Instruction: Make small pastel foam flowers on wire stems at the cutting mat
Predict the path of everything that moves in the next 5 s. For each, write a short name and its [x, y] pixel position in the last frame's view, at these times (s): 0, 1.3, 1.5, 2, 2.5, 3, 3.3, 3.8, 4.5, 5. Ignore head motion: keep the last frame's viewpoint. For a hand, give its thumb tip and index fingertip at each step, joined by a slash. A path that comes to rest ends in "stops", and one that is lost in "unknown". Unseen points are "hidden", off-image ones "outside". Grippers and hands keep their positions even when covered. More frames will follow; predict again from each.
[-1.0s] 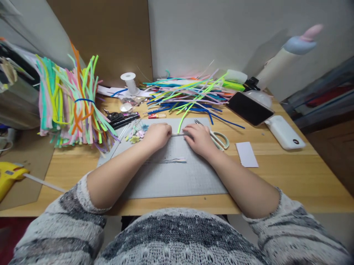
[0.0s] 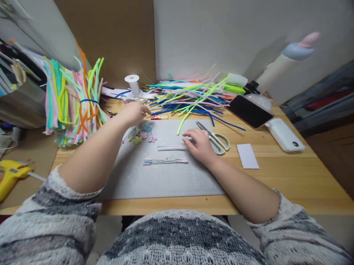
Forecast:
dark purple lighter: hidden hidden [134, 108] [127, 95] [186, 146] [186, 149] [184, 151] [191, 147] [191, 149] [196, 144]
short cream pipe cleaner: hidden hidden hidden hidden hidden hidden hidden [173, 144] [170, 144] [168, 122]
left hand: [145, 115]/[149, 115] [133, 114]/[133, 111] [134, 113]/[130, 111] [129, 105]/[125, 103] [189, 152]/[193, 140] [168, 147]/[168, 149] [170, 147]/[170, 146] [168, 136]/[166, 132] [161, 131]/[157, 130] [155, 102]/[151, 99]
right hand: [184, 139]/[182, 137] [185, 139]/[182, 138] [185, 139]/[182, 138] [184, 140]/[181, 139] [182, 151]/[177, 139] [182, 152]/[180, 150] [185, 152]/[182, 152] [182, 153]/[187, 155] [180, 156]/[184, 158] [196, 139]/[191, 143]

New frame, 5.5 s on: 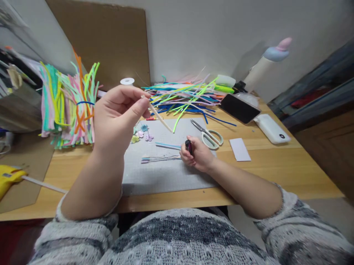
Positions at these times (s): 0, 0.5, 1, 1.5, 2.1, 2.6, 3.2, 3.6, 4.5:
short cream pipe cleaner: [160, 117] [161, 120] [167, 124] [171, 127] [171, 128] [171, 128] [172, 129] [172, 129] [161, 118]
left hand: [151, 102]/[148, 98] [153, 104]/[150, 99] [158, 105]/[155, 104] [164, 109]/[159, 108] [166, 110]/[161, 110] [166, 110]/[160, 110] [166, 110]/[161, 112] [167, 111]/[162, 111] [149, 98]/[145, 102]
right hand: [186, 136]/[190, 155] [184, 136]/[187, 152] [184, 143]/[184, 151] [184, 144]/[183, 152] [184, 145]/[183, 153] [184, 145]/[182, 153] [183, 146]/[182, 154] [183, 145]/[183, 154] [188, 142]/[184, 153]

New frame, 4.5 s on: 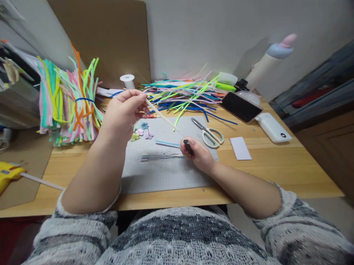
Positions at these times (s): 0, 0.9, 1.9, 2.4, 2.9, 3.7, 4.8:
dark purple lighter: [189, 147] [185, 145] [184, 145] [194, 146] [204, 147] [208, 134] [183, 156]
short cream pipe cleaner: [161, 116] [171, 127] [171, 128] [159, 122] [168, 126] [175, 134] [175, 134]
short light blue pipe cleaner: [168, 144] [168, 144] [168, 144] [168, 144] [168, 144] [168, 144] [172, 154]
left hand: [148, 95]/[145, 98] [165, 107]/[159, 109] [165, 107]/[159, 109] [153, 103]/[148, 105] [161, 118]/[156, 117] [169, 146]/[169, 147] [166, 157]/[167, 158]
right hand: [188, 140]/[184, 151] [181, 146]/[183, 149] [179, 145]/[182, 149] unknown

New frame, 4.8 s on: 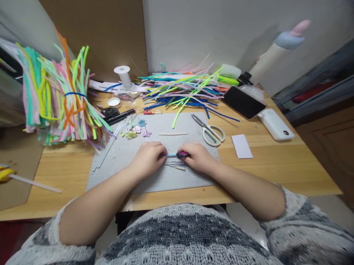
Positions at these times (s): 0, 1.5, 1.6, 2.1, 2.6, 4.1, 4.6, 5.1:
dark purple lighter: [183, 155] [193, 149] [194, 150] [195, 150] [194, 150] [196, 149] [204, 139] [203, 135]
short light blue pipe cleaner: [171, 155] [168, 141] [168, 142] [170, 140] [170, 141] [169, 141] [170, 138] [171, 145]
left hand: [165, 156]/[166, 157] [146, 136]/[141, 134] [146, 136]/[142, 135] [149, 138]/[144, 137] [149, 138]/[145, 137] [148, 138]/[145, 136] [159, 143]/[156, 142] [159, 139]/[161, 137]
right hand: [182, 156]/[178, 157] [184, 152]/[189, 153] [185, 152]/[190, 153] [186, 152]/[191, 154] [187, 151]/[190, 153] [188, 150]/[193, 154] [201, 140]/[201, 146] [201, 134]/[201, 141]

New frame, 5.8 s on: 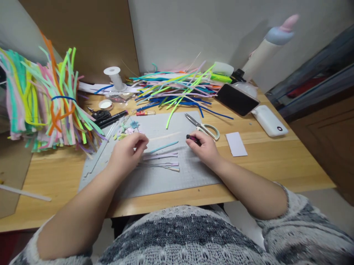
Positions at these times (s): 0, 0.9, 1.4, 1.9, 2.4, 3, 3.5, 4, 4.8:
dark purple lighter: [194, 139] [191, 142] [191, 143] [191, 143] [193, 142] [194, 138] [191, 142] [180, 155] [188, 147]
short light blue pipe cleaner: [164, 147] [164, 147] [164, 147] [164, 147] [164, 147] [166, 146] [164, 138] [160, 139] [160, 139]
left hand: [145, 144]/[147, 144] [140, 146]/[146, 148] [140, 146]/[146, 147] [140, 146]/[147, 147] [140, 145]/[145, 146] [160, 151]/[160, 151] [160, 149]/[160, 148] [160, 157]/[161, 158] [155, 148]/[153, 146]
right hand: [186, 140]/[189, 143] [184, 144]/[188, 145] [184, 145]/[188, 148] [185, 145]/[188, 147] [186, 143]/[190, 146] [189, 139]/[191, 144] [183, 143]/[186, 146] [179, 157]/[176, 156] [184, 151]/[182, 150]

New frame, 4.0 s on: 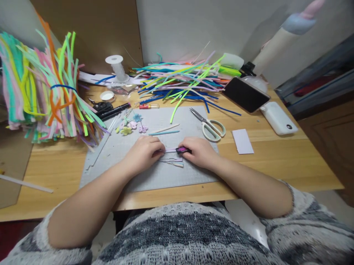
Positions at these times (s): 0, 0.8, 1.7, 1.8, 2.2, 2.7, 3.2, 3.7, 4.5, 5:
dark purple lighter: [183, 150] [192, 143] [181, 153] [183, 153] [184, 152] [178, 155] [192, 153] [246, 113] [193, 143] [194, 142]
short pale lavender pipe cleaner: [170, 150] [171, 142] [154, 131] [154, 131] [153, 132] [152, 133] [151, 133] [151, 133] [157, 134] [162, 136]
short purple pipe cleaner: [169, 152] [169, 150] [163, 150] [163, 150] [163, 150] [161, 150] [168, 150] stops
left hand: [164, 152]/[164, 153] [159, 143]/[157, 140] [135, 127]/[131, 127] [136, 127]/[131, 127] [136, 128]/[131, 127] [138, 128]/[133, 128] [136, 127]/[131, 127] [137, 128]/[133, 128] [140, 132]/[135, 131] [146, 135]/[141, 134]
right hand: [182, 153]/[179, 151] [188, 147]/[187, 146] [184, 152]/[178, 154] [185, 152]/[180, 153] [184, 152]/[179, 153] [179, 152]/[176, 153] [192, 152]/[188, 156] [239, 114]/[237, 115] [184, 145]/[189, 147] [185, 145]/[192, 143]

